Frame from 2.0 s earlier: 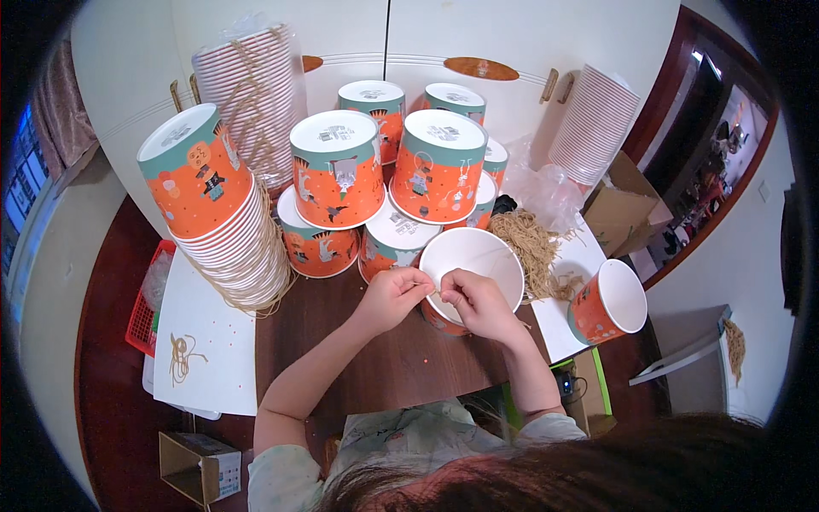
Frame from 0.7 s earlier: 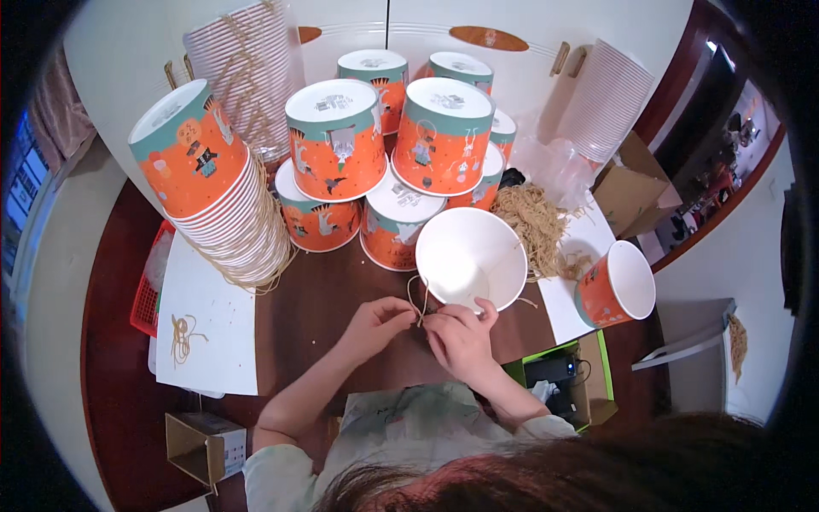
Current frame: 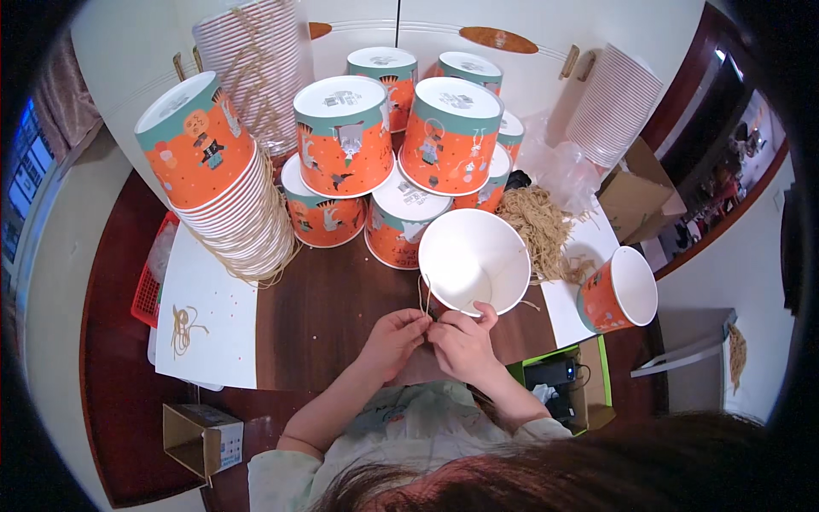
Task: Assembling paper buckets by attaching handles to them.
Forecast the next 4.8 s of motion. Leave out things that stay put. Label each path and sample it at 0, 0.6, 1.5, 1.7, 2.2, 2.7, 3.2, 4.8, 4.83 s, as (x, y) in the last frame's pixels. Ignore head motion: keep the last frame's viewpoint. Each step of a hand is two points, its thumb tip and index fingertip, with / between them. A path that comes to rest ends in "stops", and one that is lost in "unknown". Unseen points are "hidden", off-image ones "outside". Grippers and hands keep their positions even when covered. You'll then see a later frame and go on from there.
orange Halloween paper bucket: (473, 266) (466, 267) (473, 264) (473, 264) (471, 265) (471, 270) (340, 101) (191, 139) (193, 138)
piece of tan twine: (425, 305) (437, 332) (434, 310) (430, 312) (431, 324) (428, 329) (336, 289) hidden hidden
left hand: (423, 319)/(427, 317) (414, 297)/(418, 303) (427, 309)/(433, 310) (425, 304)/(431, 307) (431, 295)/(434, 301) (429, 272)/(421, 286) (267, 207)/(252, 217) (209, 155)/(134, 144) (210, 156)/(135, 145)
right hand: (435, 338)/(431, 335) (461, 362)/(464, 363) (432, 332)/(442, 336) (430, 342)/(439, 342) (431, 358)/(444, 359) (434, 372)/(445, 370) (392, 334)/(373, 314) (321, 310)/(296, 283) (330, 312)/(306, 285)

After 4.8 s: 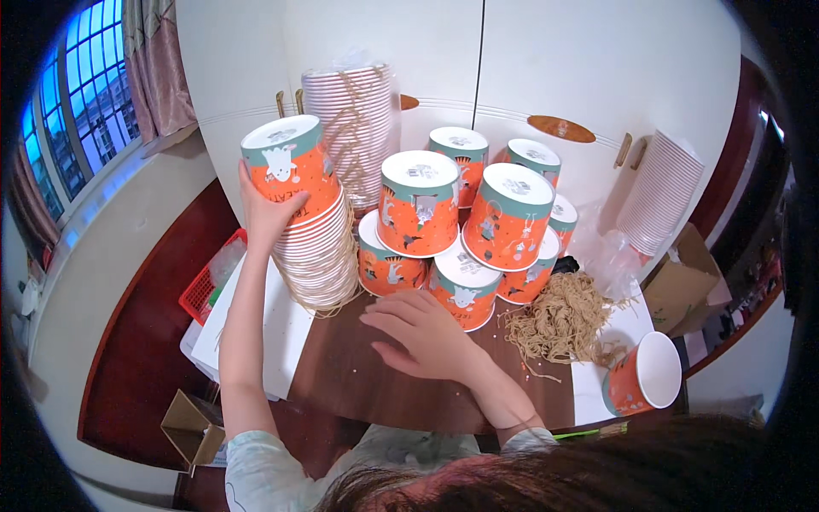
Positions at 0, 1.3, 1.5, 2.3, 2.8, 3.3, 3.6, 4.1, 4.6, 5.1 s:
orange Halloween paper bucket: (418, 205) (418, 261) (435, 277) (428, 303) (423, 323) (443, 354) (447, 349) (453, 348) (464, 346) (464, 346)
piece of tan twine: hidden hidden hidden hidden hidden hidden hidden hidden (522, 282) (462, 288)
left hand: (304, 191)/(239, 159) (348, 235)/(363, 231) (359, 258)/(376, 253) (348, 310)/(358, 301) (353, 321)/(364, 311) (384, 349)/(391, 338) (386, 331)/(401, 326) (407, 362)/(406, 320) (433, 298)/(440, 283) (451, 289)/(457, 310)
right hand: (380, 342)/(367, 314) (491, 257)/(505, 227) (503, 252)/(501, 238) (499, 262)/(499, 257) (501, 275)/(499, 284) (494, 322)/(482, 305) (495, 312)/(489, 308) (506, 314)/(504, 306) (527, 279)/(528, 279) (486, 300)/(482, 287)

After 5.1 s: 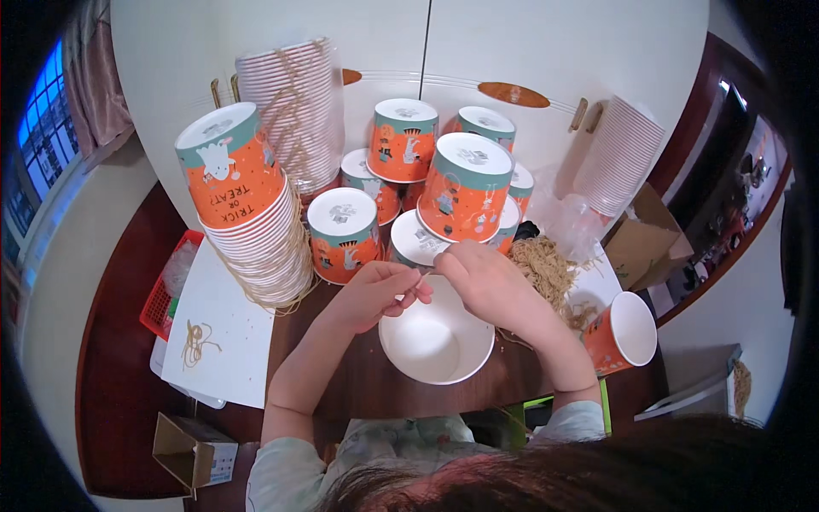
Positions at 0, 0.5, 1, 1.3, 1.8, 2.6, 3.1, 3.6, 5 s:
piece of tan twine: (426, 271) (411, 282) (395, 322) (391, 325) (389, 326) (386, 327) (388, 325) (354, 308) (387, 317)
left hand: (415, 273)/(423, 294) (403, 289)/(401, 289) (370, 323)/(368, 313) (364, 327)/(367, 320) (366, 331)/(368, 323) (373, 334)/(373, 324) (378, 326)/(383, 324) (322, 294)/(321, 293) (388, 302)/(384, 298)
right hand: (454, 282)/(449, 269) (420, 288)/(422, 281) (403, 323)/(403, 320) (400, 328)/(400, 324) (397, 327)/(396, 322) (395, 327)/(399, 325) (397, 328)/(394, 324) (400, 336)/(400, 328) (400, 330)/(402, 324)

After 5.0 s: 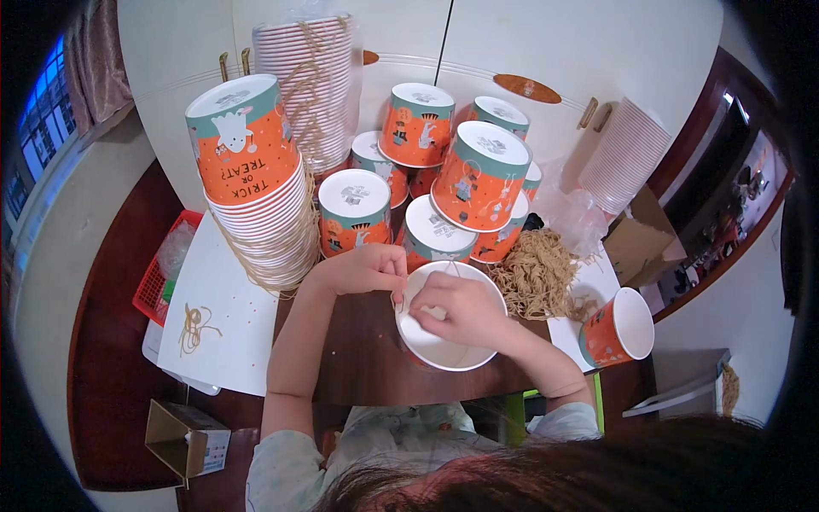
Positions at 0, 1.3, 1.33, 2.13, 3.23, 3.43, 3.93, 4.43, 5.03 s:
piece of tan twine: (403, 302) (403, 296) (403, 297) (406, 285) (405, 295) (401, 299) (397, 307) (408, 302) (398, 311)
left hand: (404, 287)/(400, 282) (390, 303)/(383, 292) (389, 306)/(381, 295) (398, 292)/(404, 285) (396, 297)/(400, 297) (392, 296)/(399, 297) (392, 301)/(403, 298) (401, 307)/(402, 299) (376, 284)/(378, 286)
right hand: (417, 315)/(420, 310) (411, 299)/(419, 297) (412, 298)/(420, 296) (409, 296)/(419, 292) (416, 299)/(421, 294) (416, 298)/(417, 284) (404, 312)/(400, 303) (413, 299)/(412, 294) (416, 298)/(416, 296)

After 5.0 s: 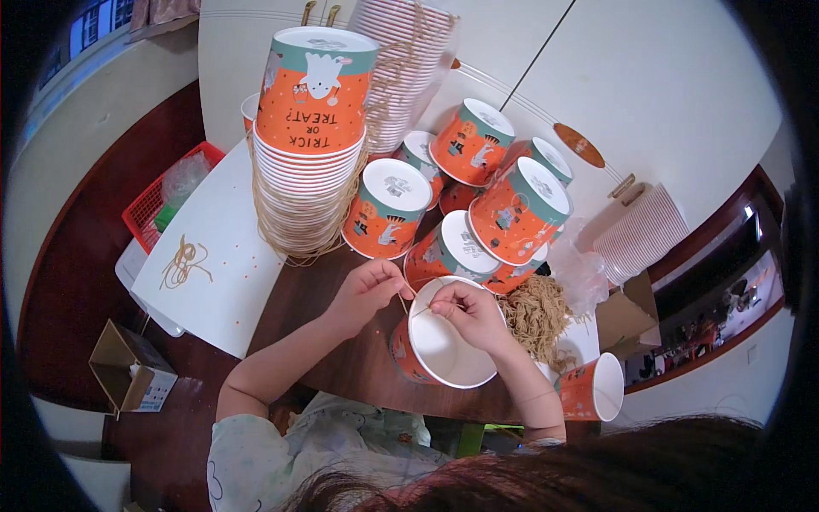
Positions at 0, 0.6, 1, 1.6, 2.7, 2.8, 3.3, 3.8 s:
piece of tan twine: (411, 314) (407, 314) (410, 315) (370, 361) (365, 362) (363, 361) (367, 365) (361, 360)
left hand: (399, 281)/(400, 283) (398, 277)/(398, 281) (399, 280)/(400, 281) (356, 353)/(364, 352) (373, 357)/(375, 356) (375, 343)/(377, 344) (391, 330)/(392, 331) (417, 289)/(407, 292)
right hand: (433, 306)/(432, 304) (433, 313)/(433, 313) (437, 327)/(437, 324) (344, 420)/(330, 405) (335, 436)/(338, 430) (331, 441)/(335, 436) (333, 453)/(328, 447) (344, 453)/(333, 446)

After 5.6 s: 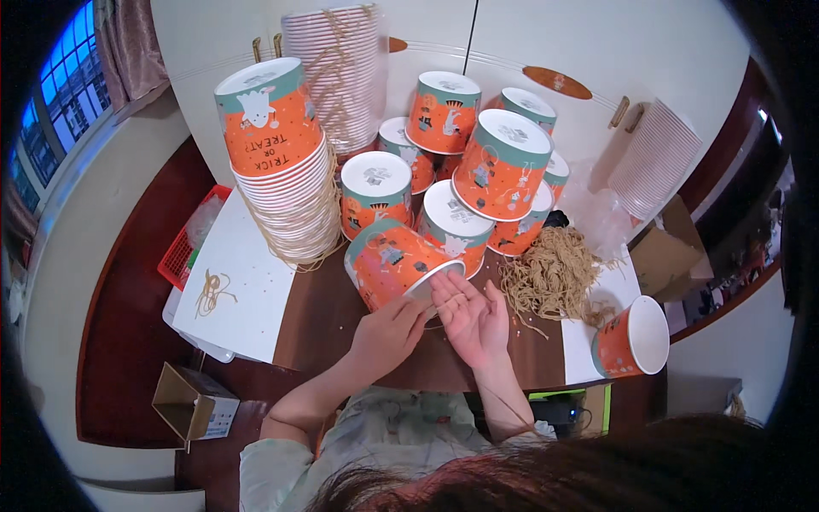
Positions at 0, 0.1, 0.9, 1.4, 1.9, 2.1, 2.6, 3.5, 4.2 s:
orange Halloween paper bucket: (399, 269) (400, 270) (402, 262) (400, 262) (399, 263) (399, 263) (398, 263) (408, 275) (478, 278)
piece of tan twine: (442, 307) (441, 313) (443, 307) (441, 318) (429, 323) (428, 323) (427, 324) (443, 318) (424, 293)
left hand: (424, 318)/(424, 302) (432, 325)/(430, 307) (432, 315)/(438, 303) (413, 301)/(421, 287) (419, 298)/(407, 278) (420, 298)/(409, 279) (421, 300)/(409, 280) (424, 274)/(420, 265) (410, 291)/(411, 285)
right hand: (489, 279)/(448, 273) (492, 285)/(450, 276) (461, 314)/(462, 295) (432, 293)/(429, 295) (432, 280)/(426, 276) (434, 278)/(428, 272) (433, 275)/(425, 268) (433, 278)/(427, 270) (442, 312)/(449, 295)

